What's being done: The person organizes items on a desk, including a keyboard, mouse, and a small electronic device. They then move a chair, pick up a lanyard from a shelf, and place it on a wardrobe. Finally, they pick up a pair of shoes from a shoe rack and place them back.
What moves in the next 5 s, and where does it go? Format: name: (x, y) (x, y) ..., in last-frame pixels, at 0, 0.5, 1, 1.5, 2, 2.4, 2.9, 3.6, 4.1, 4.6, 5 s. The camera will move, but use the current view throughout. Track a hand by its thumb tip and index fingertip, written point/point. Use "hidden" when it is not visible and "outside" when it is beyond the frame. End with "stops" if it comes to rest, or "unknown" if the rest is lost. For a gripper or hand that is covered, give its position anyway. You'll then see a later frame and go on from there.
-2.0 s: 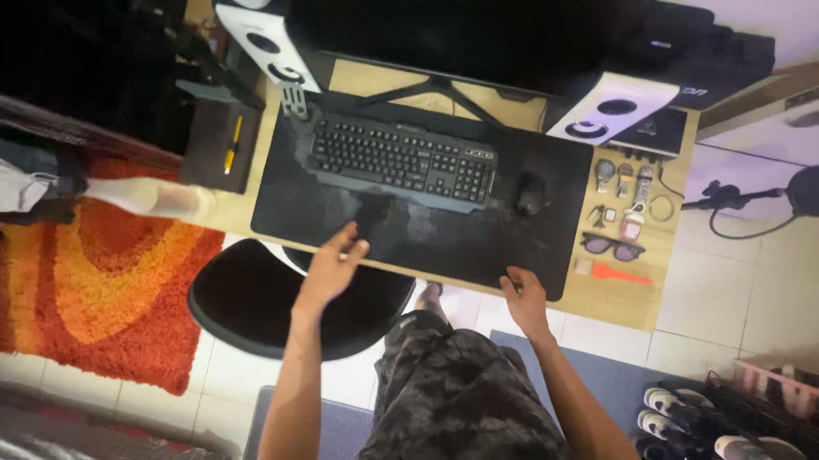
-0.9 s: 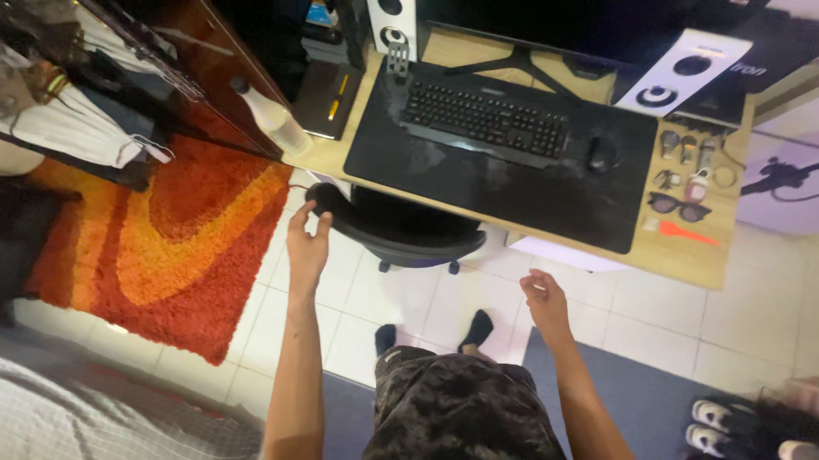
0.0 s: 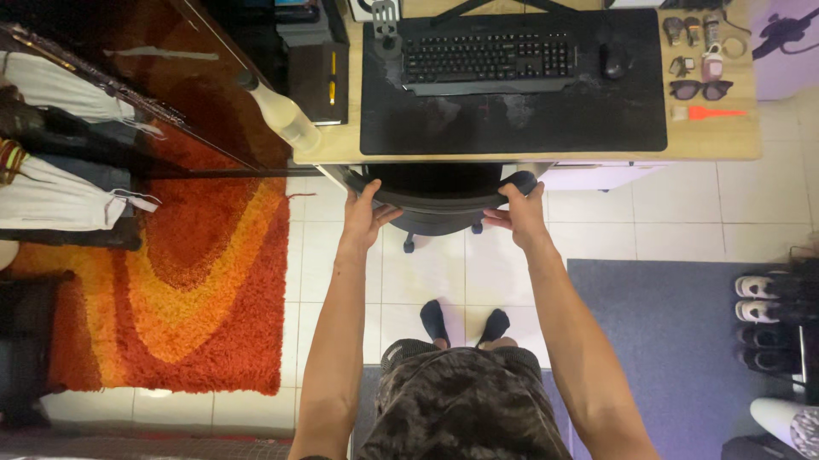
left hand: (378, 182)/(358, 179) (385, 190)/(363, 187) (381, 188)/(360, 184) (374, 182)/(351, 178) (375, 184)/(362, 177) (377, 184)/(358, 175) (375, 184)/(361, 176) (374, 183)/(363, 174) (376, 180)/(363, 173) (371, 179)/(367, 181) (442, 242)/(455, 243)
right hand: (504, 190)/(540, 183) (510, 192)/(528, 185) (509, 188)/(532, 180) (500, 184)/(519, 174) (500, 185)/(518, 176) (503, 185)/(521, 178) (501, 185)/(520, 177) (501, 185)/(521, 177) (503, 186)/(527, 179) (510, 190)/(539, 188) (547, 299)/(555, 287)

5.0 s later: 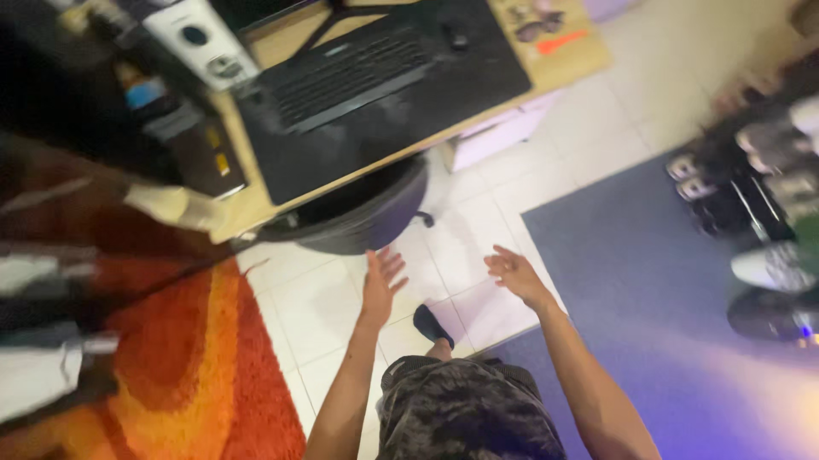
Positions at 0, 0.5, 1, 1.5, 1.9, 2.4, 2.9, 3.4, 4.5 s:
left hand: (369, 254)/(388, 249) (553, 344)/(545, 323) (628, 441)/(616, 405) outside/(662, 455) outside outside outside outside outside
right hand: (488, 261)/(495, 247) (605, 393)/(610, 381) outside outside outside outside outside outside outside

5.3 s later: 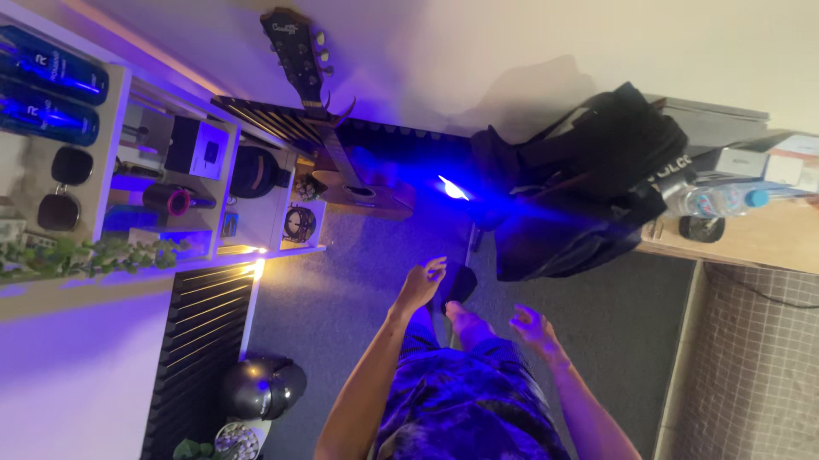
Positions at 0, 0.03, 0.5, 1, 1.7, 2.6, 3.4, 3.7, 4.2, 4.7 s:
left hand: (445, 272)/(445, 257) (446, 268)/(446, 253) (452, 241)/(455, 232) (475, 227)/(480, 212) (468, 232)/(468, 221) (473, 214)/(469, 210) (478, 216)/(477, 209) (482, 210)/(482, 202) (478, 214)/(481, 206) (443, 256)/(442, 241)
right hand: (506, 316)/(512, 299) (503, 310)/(512, 293) (481, 263)/(493, 252) (480, 253)/(492, 243) (479, 240)/(489, 227) (495, 236)/(489, 236) (497, 271)/(500, 261) (490, 259)/(496, 246) (476, 231)/(486, 212) (462, 236)/(489, 212)

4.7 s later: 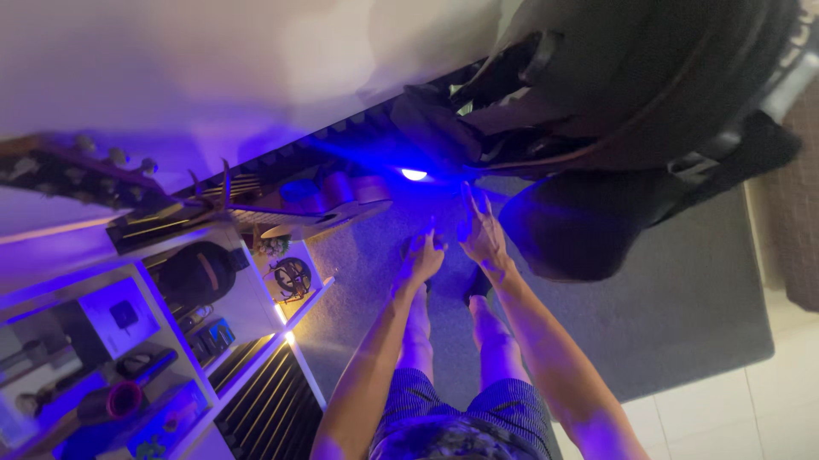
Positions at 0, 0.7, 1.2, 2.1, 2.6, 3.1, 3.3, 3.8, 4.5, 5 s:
left hand: (446, 243)/(436, 227) (477, 346)/(469, 323) (465, 400)/(452, 374) outside outside outside outside outside outside outside
right hand: (453, 225)/(466, 182) (499, 339)/(507, 299) (544, 403)/(560, 367) outside outside outside outside outside outside outside

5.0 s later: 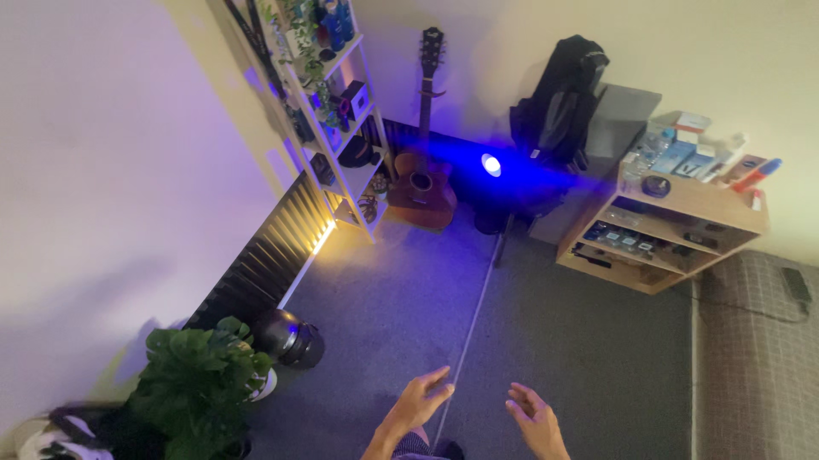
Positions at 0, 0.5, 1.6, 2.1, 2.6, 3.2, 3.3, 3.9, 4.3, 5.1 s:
black printed lanyard: (260, 51) (260, 51) (260, 51) (260, 51) (260, 51) (259, 33) (259, 32) (254, 26) (256, 28) (281, 21)
left hand: (453, 387)/(447, 368) (402, 357)/(396, 342) (329, 228)/(324, 220) (310, 150)/(308, 151) outside outside outside outside outside outside
right hand: (509, 401)/(513, 383) (463, 354)/(465, 338) (363, 226)/(360, 216) (349, 124)/(344, 120) outside outside outside outside outside outside

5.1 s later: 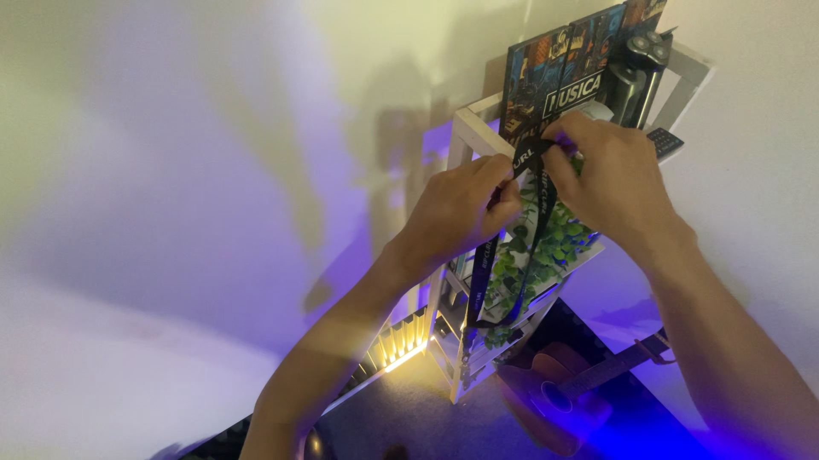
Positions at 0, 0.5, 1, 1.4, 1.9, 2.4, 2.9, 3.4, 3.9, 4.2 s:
black printed lanyard: (509, 243) (533, 227) (469, 231) (458, 278) (436, 302) (346, 439) outside outside outside outside
left hand: (515, 196)/(502, 187) (516, 207)/(500, 196) (499, 253)/(475, 190) (489, 292)/(473, 244) (439, 376)/(452, 329) outside unknown
right hand: (550, 150)/(551, 134) (568, 157)/(570, 141) (481, 224)/(486, 200) (496, 305)/(471, 265) (411, 396)/(411, 384) outside/(363, 454) outside outside outside unknown

